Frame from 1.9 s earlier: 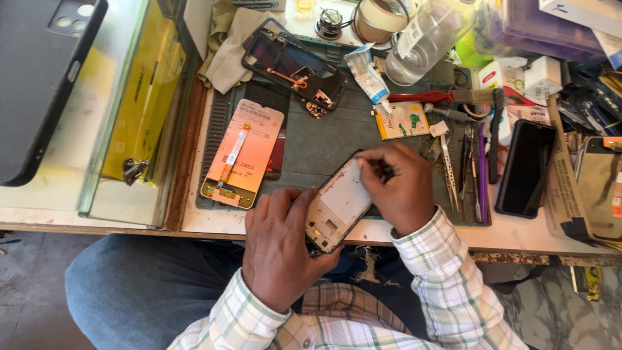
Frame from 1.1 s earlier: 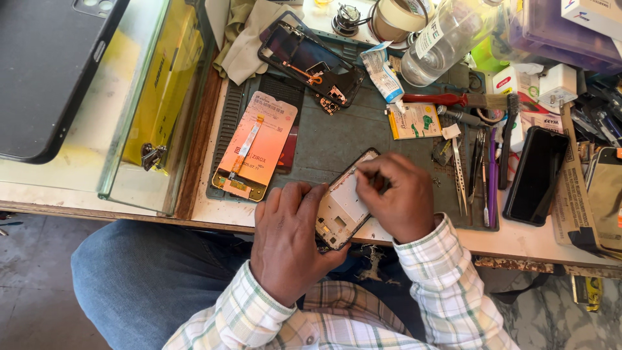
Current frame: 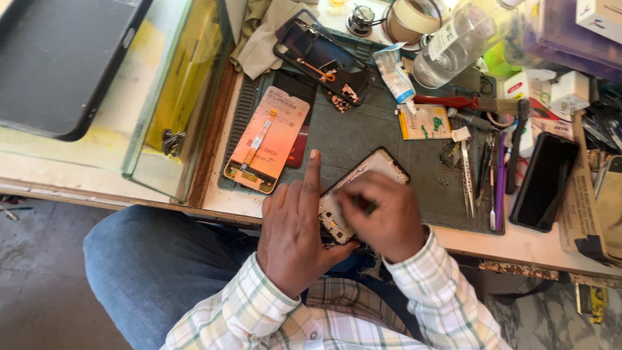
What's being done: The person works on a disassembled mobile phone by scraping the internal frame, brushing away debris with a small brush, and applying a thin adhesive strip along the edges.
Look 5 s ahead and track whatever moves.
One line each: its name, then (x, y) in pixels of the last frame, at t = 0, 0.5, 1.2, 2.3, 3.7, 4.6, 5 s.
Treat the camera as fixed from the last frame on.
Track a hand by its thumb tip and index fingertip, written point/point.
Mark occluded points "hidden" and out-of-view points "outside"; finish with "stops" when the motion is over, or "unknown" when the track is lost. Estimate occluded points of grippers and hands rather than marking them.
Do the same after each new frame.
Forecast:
small thin metal scraper blade: (343, 184) (322, 201) (328, 190) (317, 204) hidden (323, 193) (344, 180)
left hand: (352, 250)/(308, 150) (347, 242)/(303, 149) (343, 252)/(303, 196) stops
right hand: (341, 199)/(343, 192) (334, 206)/(334, 198) (335, 196)/(336, 188) (324, 209)/(329, 201) (329, 200)/(334, 198) (327, 198)/(333, 194) (342, 186)/(347, 184)

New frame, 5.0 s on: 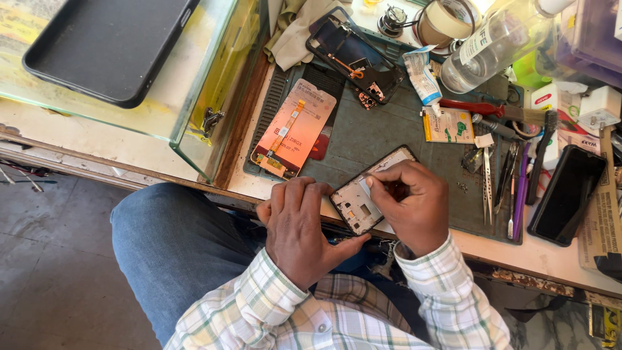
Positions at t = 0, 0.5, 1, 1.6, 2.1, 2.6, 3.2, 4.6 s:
small thin metal scraper blade: (368, 175) (355, 184) (372, 170) (386, 160) (402, 150) (410, 148) (398, 156) (409, 149)
right hand: (367, 181)/(372, 179) (358, 190)/(363, 186) (374, 174)/(379, 172) (389, 163)/(394, 160) (404, 153)/(409, 152) (414, 153)/(417, 155) (402, 159)/(406, 158) (412, 151)/(417, 152)

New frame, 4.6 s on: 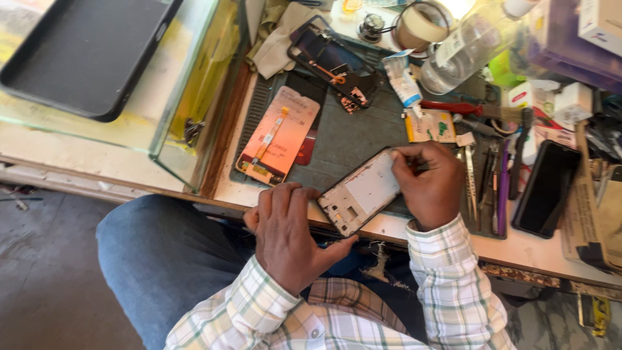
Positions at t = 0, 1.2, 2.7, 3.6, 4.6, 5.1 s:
phone chassis with silver inner plate: (365, 191) (366, 189) (380, 164) stops
small thin metal scraper blade: (392, 151) hidden (353, 142) (345, 164) hidden hidden
left hand: (352, 242)/(311, 194) (340, 246)/(311, 190) (366, 238)/(345, 168) (365, 236)/(344, 169) (321, 174)/(336, 143) (321, 172)/(335, 145)
right hand: (395, 153)/(400, 153) (331, 203)/(334, 197) (357, 145)/(358, 137) (347, 162)/(347, 155) (347, 175)/(348, 171) (349, 178)/(347, 170)

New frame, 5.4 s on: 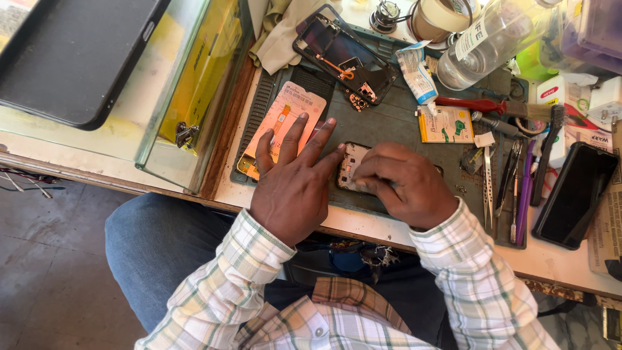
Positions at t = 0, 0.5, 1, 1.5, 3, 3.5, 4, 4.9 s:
phone chassis with silver inner plate: (390, 171) (390, 170) (389, 174) (414, 162) (376, 180) stops
small thin metal scraper blade: hidden hidden (411, 173) (439, 151) (358, 179) (364, 156) (370, 137) (374, 129)
left hand: (325, 175)/(340, 148) (334, 177)/(339, 149) (352, 193)/(331, 128) (356, 164)/(350, 113) (384, 247)/(346, 187) (382, 240)/(349, 196) stops
right hand: (358, 183)/(353, 177) (364, 187)/(358, 182) (418, 182)/(422, 172) (441, 162)/(440, 155) (364, 183)/(369, 176) (367, 162)/(372, 154) (375, 141)/(379, 136) (377, 134)/(382, 131)

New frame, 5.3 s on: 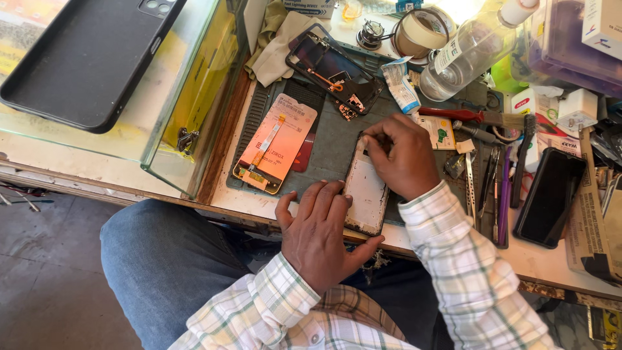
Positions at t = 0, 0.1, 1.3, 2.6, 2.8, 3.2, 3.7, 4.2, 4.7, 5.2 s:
left hand: (377, 240)/(343, 202) (376, 240)/(343, 203) (376, 240)/(346, 200) (375, 241)/(344, 202) (379, 240)/(345, 200) (391, 258)/(367, 156) (391, 232)/(365, 157) stops

